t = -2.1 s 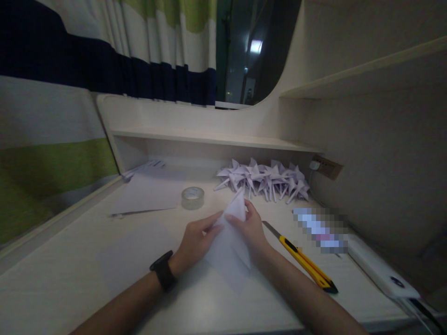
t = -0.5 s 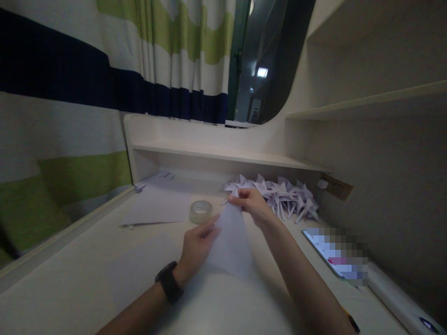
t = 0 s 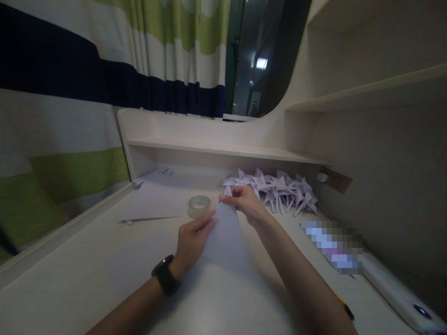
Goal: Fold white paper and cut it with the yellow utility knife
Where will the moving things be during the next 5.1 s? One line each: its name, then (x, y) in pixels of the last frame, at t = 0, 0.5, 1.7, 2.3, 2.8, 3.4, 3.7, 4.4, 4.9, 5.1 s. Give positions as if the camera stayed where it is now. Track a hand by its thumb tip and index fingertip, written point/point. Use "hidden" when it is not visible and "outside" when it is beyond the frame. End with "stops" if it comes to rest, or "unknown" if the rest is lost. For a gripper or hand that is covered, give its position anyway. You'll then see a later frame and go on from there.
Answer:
right hand: (219, 197)/(222, 199) (220, 195)/(224, 198) (222, 193)/(227, 197) (221, 194)/(226, 198) (223, 193)/(226, 195) (225, 191)/(229, 194) (225, 191)/(229, 194) (227, 190)/(231, 192) (229, 190)/(233, 191) (230, 188)/(235, 192)

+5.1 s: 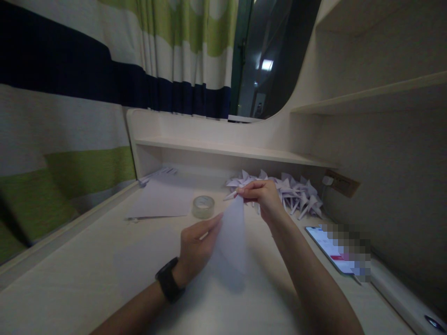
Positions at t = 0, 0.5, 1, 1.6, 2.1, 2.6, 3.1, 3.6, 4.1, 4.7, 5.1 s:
white folded paper sheet: (230, 244) (229, 244) (233, 245) (231, 243) (230, 252) (231, 256) (234, 265) (235, 270) (228, 268) (222, 263) (218, 260)
left hand: (220, 226)/(223, 215) (221, 225)/(224, 216) (222, 225)/(224, 214) (221, 221)/(220, 213) (216, 225)/(215, 218) (218, 228)/(216, 219) (221, 232)/(219, 226) (230, 217)/(228, 229) (226, 217)/(222, 226) (219, 213)/(218, 219) (216, 211)/(215, 219)
right hand: (236, 190)/(241, 193) (241, 181)/(244, 187) (235, 192)/(235, 196) (233, 194)/(234, 199) (227, 198)/(227, 207) (227, 202)/(228, 212) (231, 214)/(234, 228) (229, 218)/(236, 232) (226, 227)/(231, 238) (225, 228)/(230, 240) (223, 230)/(227, 241)

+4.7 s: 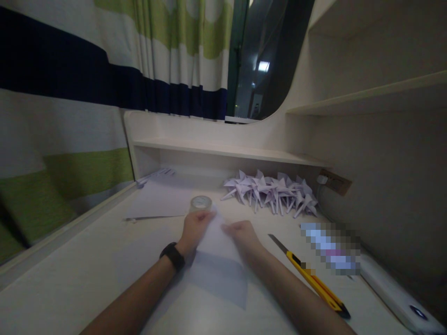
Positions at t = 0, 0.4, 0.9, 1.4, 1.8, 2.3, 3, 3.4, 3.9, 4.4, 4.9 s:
white folded paper sheet: (219, 261) (215, 258) (210, 253) (205, 249) (202, 248) (205, 246) (216, 257) (207, 253) (197, 244) (212, 240) (235, 254)
left hand: (215, 213)/(215, 218) (213, 210)/(211, 218) (210, 208)/(207, 217) (208, 205)/(202, 216) (204, 203)/(199, 213) (201, 202)/(197, 211) (216, 216)/(212, 224) (208, 211)/(202, 218) (198, 206)/(192, 212) (204, 206)/(201, 212) (209, 212)/(207, 216)
right hand: (222, 227)/(226, 238) (219, 229)/(224, 240) (219, 232)/(226, 241) (217, 236)/(227, 245) (218, 238)/(227, 248) (233, 249)/(235, 252) (223, 232)/(222, 234) (223, 236)/(228, 241) (227, 244)/(227, 246) (240, 220)/(238, 224) (241, 234)/(241, 235)

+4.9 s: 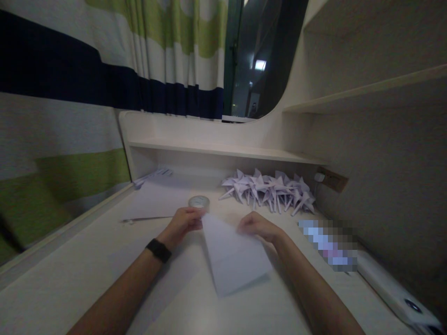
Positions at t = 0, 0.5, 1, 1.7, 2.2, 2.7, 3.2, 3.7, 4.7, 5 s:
white folded paper sheet: (233, 253) (243, 275) (244, 278) (248, 272) (251, 266) (244, 264) (239, 277) (224, 269) (231, 287) (247, 278)
left hand: (206, 211)/(205, 215) (214, 249)/(207, 255) (225, 254)/(213, 261) (219, 251)/(213, 257) (207, 240)/(205, 248) (214, 222)/(212, 229) (217, 247)/(212, 253) (202, 240)/(197, 243) (215, 259)/(214, 263) (213, 257)/(210, 262)
right hand: (238, 233)/(238, 234) (243, 252)/(242, 250) (230, 257)/(228, 257) (237, 251)/(236, 252) (244, 245)/(244, 244) (238, 242)/(239, 243) (229, 250)/(227, 252) (245, 247)/(244, 248) (224, 262)/(224, 262) (240, 257)/(238, 256)

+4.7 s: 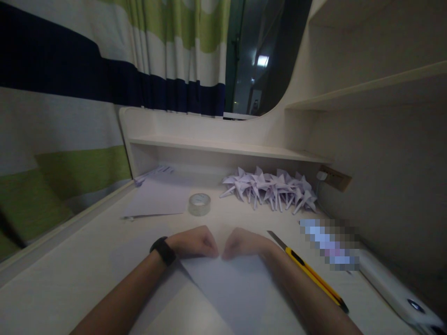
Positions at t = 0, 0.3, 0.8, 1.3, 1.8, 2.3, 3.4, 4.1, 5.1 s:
white folded paper sheet: (232, 285) (248, 276) (253, 270) (237, 284) (231, 281) (221, 214) (226, 224) (226, 226) (222, 223)
left hand: (216, 257)/(214, 261) (214, 255)/(210, 260) (212, 227)/(213, 235) (221, 260)/(219, 262) (214, 254)/(212, 255) (211, 211)/(211, 216) (210, 214)/(208, 219) (211, 220)/(210, 223) (218, 218)/(221, 222)
right hand: (225, 260)/(225, 260) (241, 255)/(239, 254) (247, 247)/(248, 248) (231, 260)/(229, 259) (246, 251)/(243, 251) (255, 199)/(248, 204) (235, 219)/(232, 215) (235, 221)/(232, 217) (235, 221)/(230, 212)

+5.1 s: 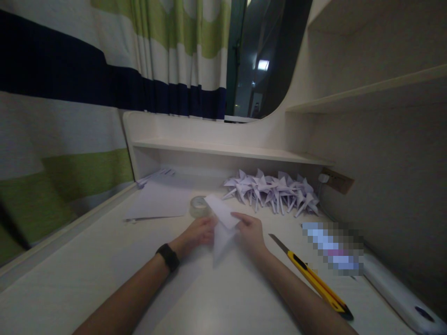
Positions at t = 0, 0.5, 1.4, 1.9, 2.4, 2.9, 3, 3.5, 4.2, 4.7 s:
white folded paper sheet: (223, 226) (215, 222) (218, 226) (221, 225) (220, 226) (222, 222) (223, 226) (226, 225) (226, 225) (232, 234)
left hand: (219, 221)/(222, 225) (218, 225)/(217, 220) (218, 230)/(219, 225) (218, 234)/(218, 230) (220, 238)/(220, 234) (216, 246)/(219, 235) (216, 249)/(219, 238) (220, 226)/(221, 225) (220, 226)/(219, 230) (231, 236)/(223, 244)
right hand: (236, 223)/(231, 214) (229, 222)/(225, 212) (226, 235)/(223, 235) (224, 245)/(224, 241) (224, 248)/(224, 242) (223, 242)/(222, 238) (224, 238)/(222, 236) (225, 226)/(222, 224) (233, 218)/(232, 215) (237, 209)/(241, 211)

